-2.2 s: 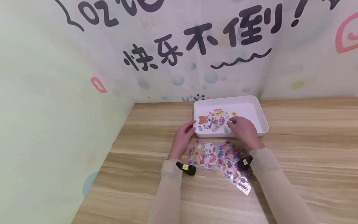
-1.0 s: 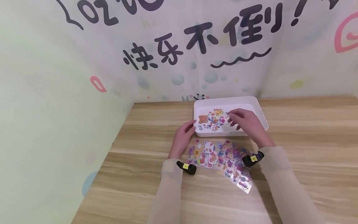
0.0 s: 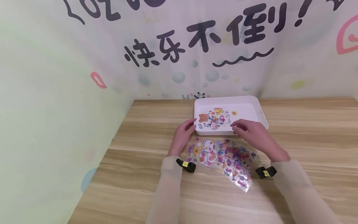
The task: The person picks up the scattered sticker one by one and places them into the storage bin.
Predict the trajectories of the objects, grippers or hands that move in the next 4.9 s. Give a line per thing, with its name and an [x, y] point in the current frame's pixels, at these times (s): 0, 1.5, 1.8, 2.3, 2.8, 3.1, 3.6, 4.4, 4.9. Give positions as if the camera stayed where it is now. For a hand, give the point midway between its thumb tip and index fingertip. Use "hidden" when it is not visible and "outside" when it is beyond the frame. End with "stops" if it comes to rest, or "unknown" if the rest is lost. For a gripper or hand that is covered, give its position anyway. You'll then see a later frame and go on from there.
clear sheet of dense pink and blue stickers: [233, 155] [233, 155] [233, 155] [233, 157] [233, 159] [233, 159] [233, 161] [231, 163] [229, 163]
right hand: [231, 128] [230, 143] [228, 146] [228, 148] [230, 148] [231, 147] [229, 145] [234, 150] [234, 149]

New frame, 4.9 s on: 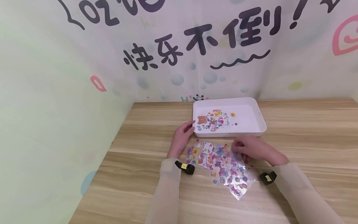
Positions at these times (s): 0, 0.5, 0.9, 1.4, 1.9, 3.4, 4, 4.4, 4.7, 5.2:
clear sheet of dense pink and blue stickers: [227, 164] [228, 164] [227, 163] [226, 157] [226, 140] [224, 111] [221, 107] [219, 108] [218, 108] [214, 114]
right hand: [233, 150] [233, 149] [234, 147] [235, 142] [240, 130] [238, 114] [234, 111] [232, 111] [228, 113] [222, 116]

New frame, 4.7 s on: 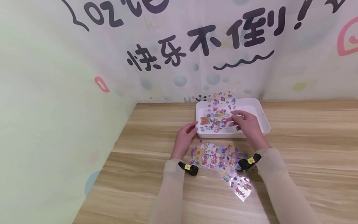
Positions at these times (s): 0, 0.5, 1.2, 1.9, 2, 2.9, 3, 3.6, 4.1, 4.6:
clear sheet of dense pink and blue stickers: [221, 109] [217, 115] [214, 118] [213, 119] stops
right hand: [231, 114] [225, 117] [222, 121] [221, 123] [220, 124] [220, 128] [221, 127] [224, 125] [227, 125] [223, 121]

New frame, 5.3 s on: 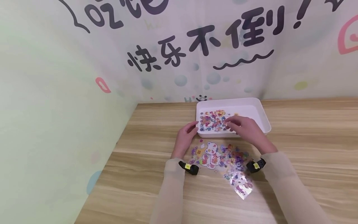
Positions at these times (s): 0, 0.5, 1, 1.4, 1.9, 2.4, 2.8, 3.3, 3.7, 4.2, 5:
long glossy sheet of purple stickers: [238, 180] [238, 180] [238, 180] [238, 180] [238, 180] [238, 180] [238, 180] [238, 180] [238, 180] [238, 180] [238, 173]
right hand: [225, 123] [227, 130] [229, 139] [228, 144] [229, 150] [231, 154] [232, 155] [235, 153] [232, 153] [233, 152] [235, 144]

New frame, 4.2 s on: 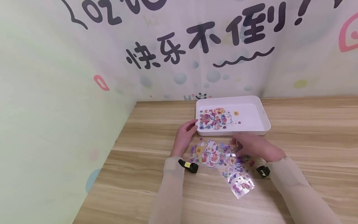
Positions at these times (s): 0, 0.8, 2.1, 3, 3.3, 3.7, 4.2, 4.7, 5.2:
clear sheet of sparse purple and pink stickers: [236, 159] [235, 160] [231, 158] [230, 149] [231, 139] [230, 123] [231, 114] [231, 110] [227, 109]
long glossy sheet of purple stickers: [238, 179] [237, 171] [234, 168] stops
right hand: [233, 150] [235, 143] [244, 141] [243, 130] [244, 125] [247, 119] [249, 114] [248, 113] [241, 111]

